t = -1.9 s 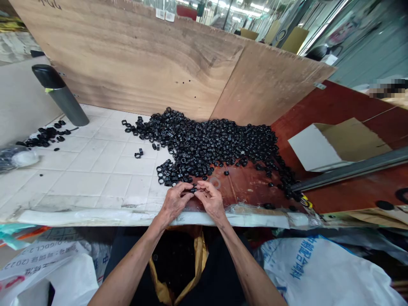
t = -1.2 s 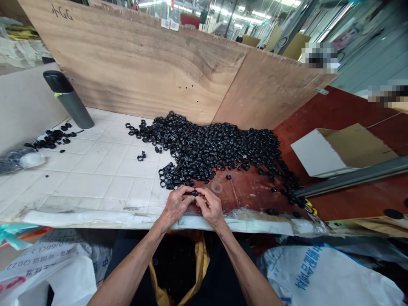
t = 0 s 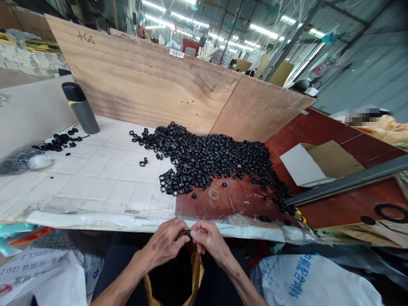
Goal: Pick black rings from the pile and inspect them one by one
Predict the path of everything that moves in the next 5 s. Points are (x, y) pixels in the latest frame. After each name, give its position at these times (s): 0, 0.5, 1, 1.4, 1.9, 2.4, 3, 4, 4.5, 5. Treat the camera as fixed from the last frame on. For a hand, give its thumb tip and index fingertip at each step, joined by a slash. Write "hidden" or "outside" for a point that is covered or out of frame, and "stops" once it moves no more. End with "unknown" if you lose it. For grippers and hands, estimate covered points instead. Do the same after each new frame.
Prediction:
small black ring: hidden (184, 192) (183, 198) (184, 199) (186, 203) (185, 199) (185, 203) hidden hidden hidden
left hand: (188, 230)/(190, 229) (180, 200)/(181, 201) (184, 203)/(182, 194) (185, 203)/(186, 197) (186, 205)/(189, 203) (184, 203)/(185, 198) (184, 207)/(187, 204) (181, 203)/(184, 197) (183, 200)/(184, 196) (186, 199)/(185, 193)
right hand: (192, 225)/(193, 228) (195, 197)/(193, 193) (188, 200)/(185, 196) (188, 200)/(186, 198) (188, 197)/(190, 202) (193, 196)/(188, 205) (187, 205)/(187, 204) (190, 197)/(188, 192) (193, 194)/(191, 190) (191, 197)/(188, 195)

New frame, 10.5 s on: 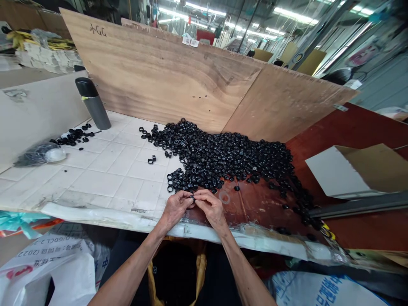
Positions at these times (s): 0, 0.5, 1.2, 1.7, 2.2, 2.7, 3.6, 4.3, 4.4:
small black ring: (193, 198) (194, 196) (196, 214) (192, 238) hidden hidden hidden hidden hidden
small black ring: hidden hidden hidden hidden hidden (204, 196) (189, 203) stops
left hand: (195, 199)/(194, 197) (192, 199)/(193, 196) (193, 215)/(198, 212) (189, 243)/(194, 240) (187, 217)/(188, 214) (194, 197)/(189, 199) (187, 207)/(190, 201) stops
right hand: (197, 200)/(194, 199) (198, 198)/(195, 201) (198, 208)/(197, 217) (193, 239)/(194, 240) (213, 206)/(215, 201) (204, 198)/(205, 197) (193, 205)/(193, 201) (194, 207)/(193, 204) (193, 205)/(193, 208)

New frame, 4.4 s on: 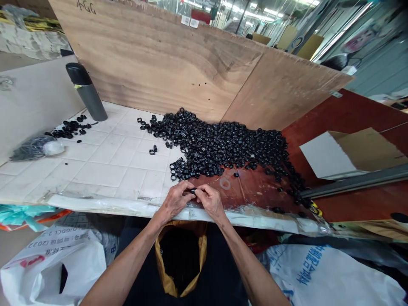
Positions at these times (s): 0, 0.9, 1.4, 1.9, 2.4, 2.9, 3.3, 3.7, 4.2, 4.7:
small black ring: (193, 190) (192, 189) (194, 203) hidden hidden hidden hidden hidden hidden hidden
left hand: (193, 194)/(195, 190) (192, 194)/(193, 188) (189, 203)/(197, 200) (183, 191)/(180, 189) (187, 185)/(185, 185) (186, 191)/(189, 187) (185, 190)/(188, 185) (186, 190)/(188, 183) (185, 191)/(189, 184) (189, 193)/(194, 185)
right hand: (197, 190)/(197, 193) (198, 191)/(198, 198) (195, 195)/(196, 203) (211, 180)/(214, 174) (205, 184)/(205, 175) (201, 188)/(200, 184) (197, 189)/(197, 184) (197, 191)/(197, 185) (195, 195)/(196, 193) (196, 192)/(196, 188)

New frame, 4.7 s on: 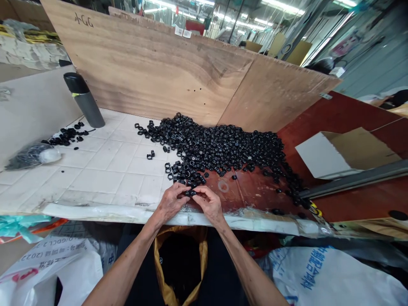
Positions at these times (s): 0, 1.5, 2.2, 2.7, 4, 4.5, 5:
small black ring: (191, 193) (190, 195) (190, 195) (190, 194) (190, 195) (188, 195) (188, 230)
left hand: (187, 198)/(192, 189) (189, 199)/(192, 195) (189, 198)/(192, 195) (191, 199)/(192, 194) (189, 200)/(190, 195) (189, 198)/(189, 193) (186, 229)/(187, 226)
right hand: (195, 196)/(194, 192) (194, 197)/(193, 195) (193, 196)/(190, 195) (193, 197)/(192, 195) (195, 194)/(193, 194) (194, 196)/(193, 200) (191, 215)/(191, 219)

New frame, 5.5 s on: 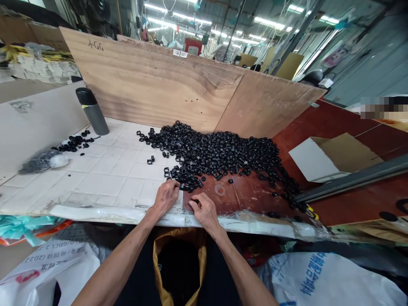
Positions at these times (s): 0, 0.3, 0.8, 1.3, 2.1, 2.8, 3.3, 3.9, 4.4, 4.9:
small black ring: hidden (172, 192) (175, 190) (176, 195) (179, 196) (180, 196) (180, 197) (181, 197) (179, 196) (180, 199)
left hand: (176, 188)/(180, 186) (168, 193)/(172, 189) (174, 194)/(175, 189) (173, 199)/(177, 191) (181, 201)/(182, 194) (180, 201)/(182, 196) (180, 202)/(181, 197) (180, 201)/(182, 197) (178, 200)/(179, 195) (179, 202)/(181, 199)
right hand: (193, 200)/(192, 200) (196, 202)/(195, 200) (190, 204)/(188, 201) (183, 197)/(184, 192) (182, 197)/(182, 196) (183, 198)/(183, 197) (182, 200)/(184, 195) (182, 197)/(181, 196) (184, 197)/(183, 208) (183, 197)/(182, 202)

